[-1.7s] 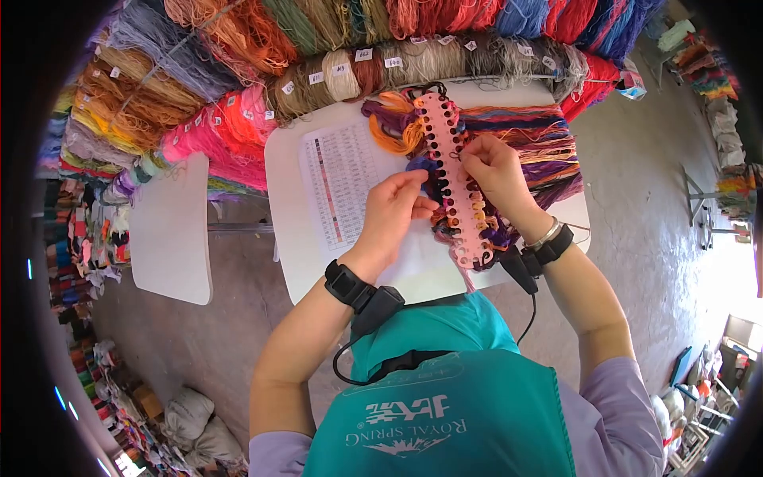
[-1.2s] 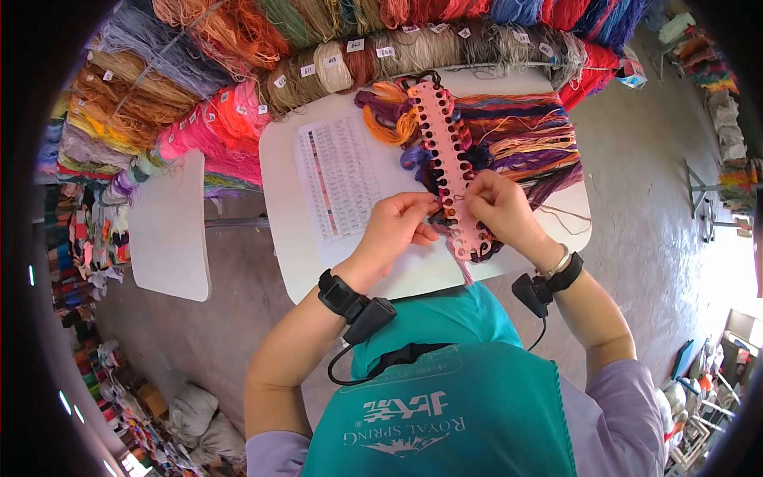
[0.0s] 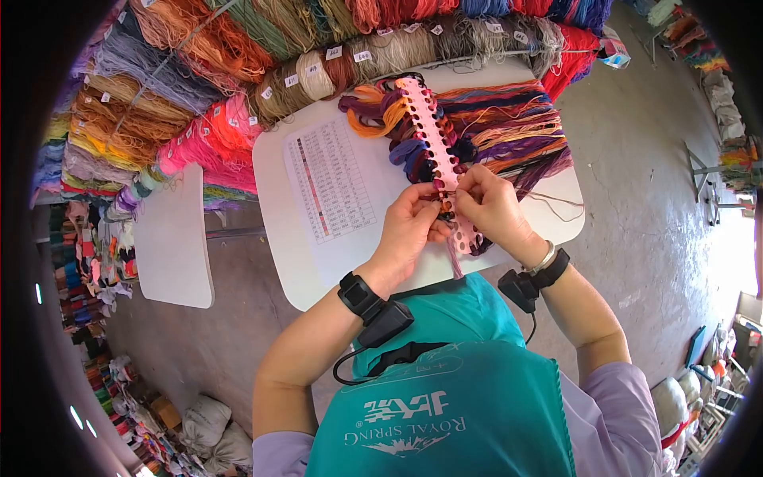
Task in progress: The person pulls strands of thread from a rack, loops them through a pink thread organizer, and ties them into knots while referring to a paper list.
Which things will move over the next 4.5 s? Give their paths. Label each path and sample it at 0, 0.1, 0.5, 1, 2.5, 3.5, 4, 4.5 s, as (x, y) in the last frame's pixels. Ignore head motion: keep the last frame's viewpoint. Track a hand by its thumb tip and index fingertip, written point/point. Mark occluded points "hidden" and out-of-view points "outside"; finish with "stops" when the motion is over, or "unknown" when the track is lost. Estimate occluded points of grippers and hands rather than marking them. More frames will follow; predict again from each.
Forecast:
pink thread organizer with threads: (439, 161) (439, 160) (438, 159) (436, 159) (416, 166) (402, 165) (402, 175) (422, 178)
brown thread strand: (452, 193) (452, 191) (456, 189) (450, 195) (431, 200) (360, 199) (338, 208) (338, 210)
left hand: (438, 202)/(442, 192) (440, 200)/(443, 192) (446, 202)/(448, 203) (438, 200)/(446, 199) (428, 209)/(433, 209) (313, 194)/(309, 204) (296, 218)/(302, 208) (441, 258)/(430, 178)
right hand: (461, 194)/(465, 191) (462, 193)/(465, 189) (466, 191)/(468, 188) (461, 196)/(467, 195) (434, 194)/(446, 190) (437, 191)/(443, 182) (447, 175)/(462, 157) (456, 151)/(452, 153)

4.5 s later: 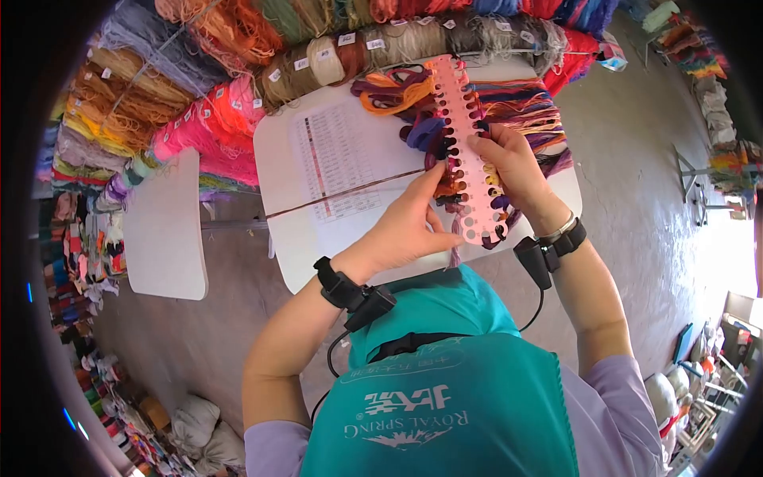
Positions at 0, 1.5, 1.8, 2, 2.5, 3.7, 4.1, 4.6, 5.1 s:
pink thread organizer with threads: (466, 149) hidden outside (491, 39) (398, 181) (396, 180) (392, 179) (389, 176) (386, 174)

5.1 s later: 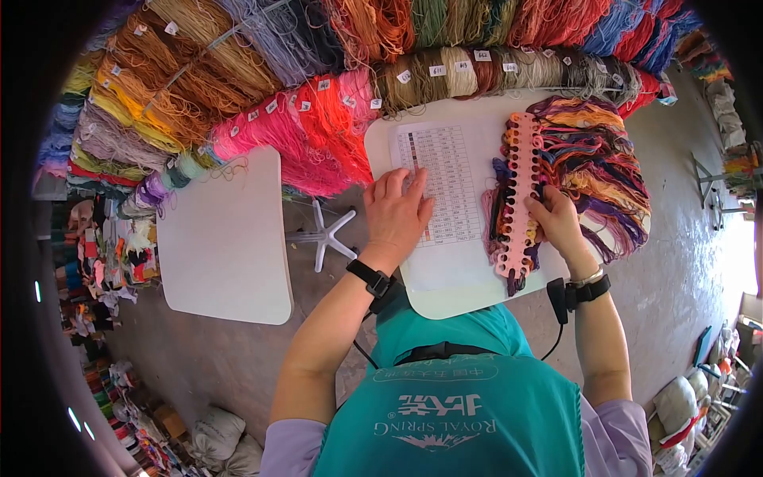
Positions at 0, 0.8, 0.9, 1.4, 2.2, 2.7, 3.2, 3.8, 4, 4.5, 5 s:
pink thread organizer with threads: (521, 194) (523, 193) (523, 194) (558, 186) (561, 192) stops
left hand: (428, 201)/(424, 173) (428, 203)/(424, 174) (428, 206)/(424, 174) (462, 225)/(445, 182) (468, 227)/(447, 183) (470, 228)/(449, 184) (474, 222)/(456, 180) (473, 221)/(453, 180) (472, 222)/(456, 182) (476, 225)/(465, 179) (475, 223)/(461, 177)
right hand: (528, 199)/(536, 209) (531, 197)/(540, 207) (530, 196)/(538, 206) (575, 193)/(576, 184) unknown

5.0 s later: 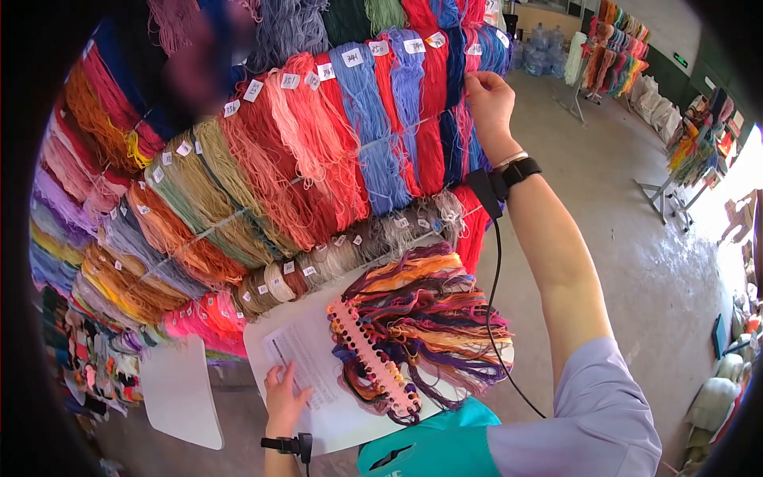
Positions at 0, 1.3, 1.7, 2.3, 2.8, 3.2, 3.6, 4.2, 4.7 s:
pink thread strand: (467, 79) (566, 332) (467, 345) (375, 391) (388, 406) (401, 402) (402, 403) (395, 409) (391, 402)
left hand: (309, 393)/(290, 364) (424, 345)/(428, 325) (455, 357)/(462, 359) (367, 396)/(377, 393) (378, 420)/(388, 415) (394, 414)/(399, 405) (396, 406)/(402, 405) (392, 418)/(401, 419) (399, 408)/(402, 412)
right hand: (468, 75)/(467, 77) (570, 329)/(573, 332) (483, 352)/(474, 340) (376, 403)/(364, 389) (397, 405)/(397, 403) (403, 399)/(405, 398) (403, 402)/(405, 401) (391, 410)/(400, 401) (386, 410)/(380, 396)

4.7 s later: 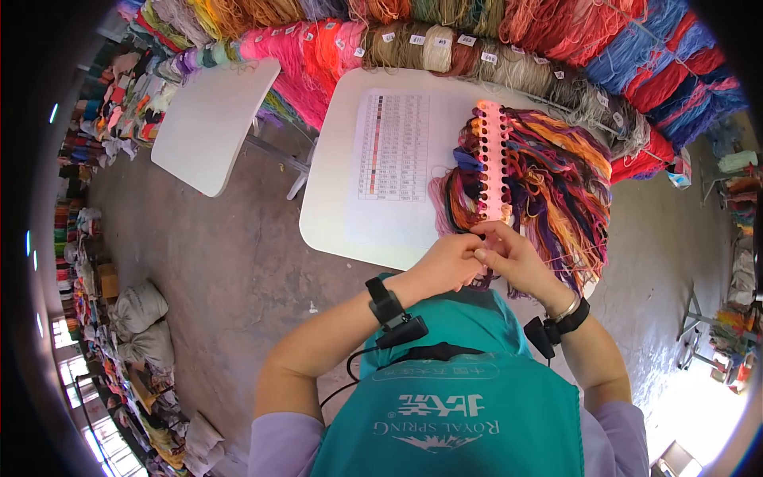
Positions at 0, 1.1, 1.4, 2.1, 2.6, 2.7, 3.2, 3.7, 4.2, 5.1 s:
pink thread organizer with threads: (494, 179) (492, 184) (492, 187) (491, 182) (494, 187) (493, 186) (492, 187) (493, 186) (628, 241) hidden
printed paper list: (401, 165) (401, 165) (401, 165) (401, 165) (402, 177) (402, 176) (405, 174) (411, 176) (463, 194) (540, 247)
pink thread strand: (482, 247) (437, 269) (437, 269) (437, 269) (437, 269) (437, 269) hidden hidden hidden hidden
left hand: (486, 259)/(483, 267) (351, 179)/(354, 154) (384, 161)/(386, 135) (394, 169)/(391, 139) (375, 158)/(347, 126) (377, 161)/(349, 128) (378, 162)/(351, 141) (378, 160)/(365, 150) (429, 167)/(441, 155) (507, 234)/(517, 202)
right hand: (476, 252)/(475, 232) (494, 251)/(493, 224) (508, 261)/(507, 238) (483, 233)/(515, 195) (488, 222)/(517, 197) (487, 221)/(515, 198) (487, 221)/(515, 202) (491, 222)/(512, 205) (614, 288)/(622, 270) unknown

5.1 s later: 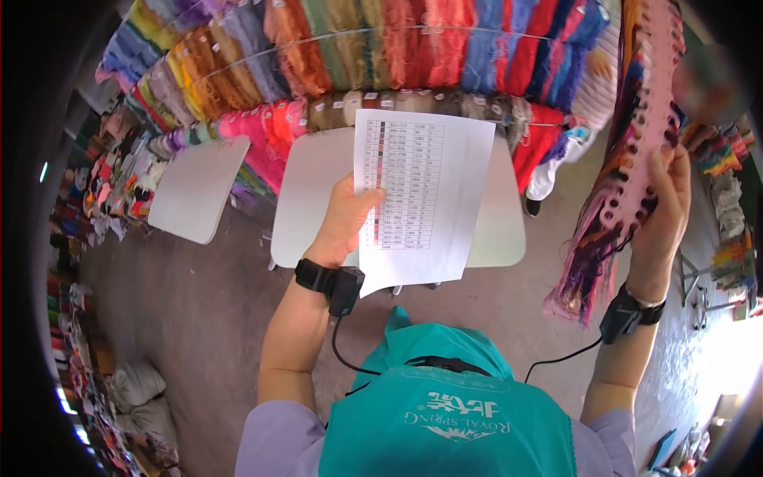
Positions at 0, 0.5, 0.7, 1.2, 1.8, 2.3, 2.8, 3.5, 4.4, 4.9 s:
pink thread organizer with threads: (646, 125) (454, 90) (432, 165) (420, 185) stops
printed paper list: (417, 197) (338, 196) (341, 198) (344, 198) (332, 191) (336, 192) (336, 191) (335, 197) stops
salmon thread strand: hidden hidden hidden hidden hidden (464, 1) (464, 3) (458, 4) (360, 348) (379, 434)
left hand: (386, 191)/(391, 173) (307, 192)/(312, 178) (311, 191)/(315, 180) (313, 187)/(316, 175) (304, 181)/(308, 170) (306, 177)/(310, 169) (306, 178)/(312, 168) (307, 178)/(312, 165) (312, 188)/(321, 188) (347, 419)/(353, 428)
right hand: (657, 154)/(656, 141) (454, 117)/(459, 121) (432, 179)/(435, 180) (438, 158)/(441, 161) (449, 44)/(447, 45) outside outside (460, 4)/(458, 4) (353, 430)/(356, 427) (390, 454)/(388, 446)

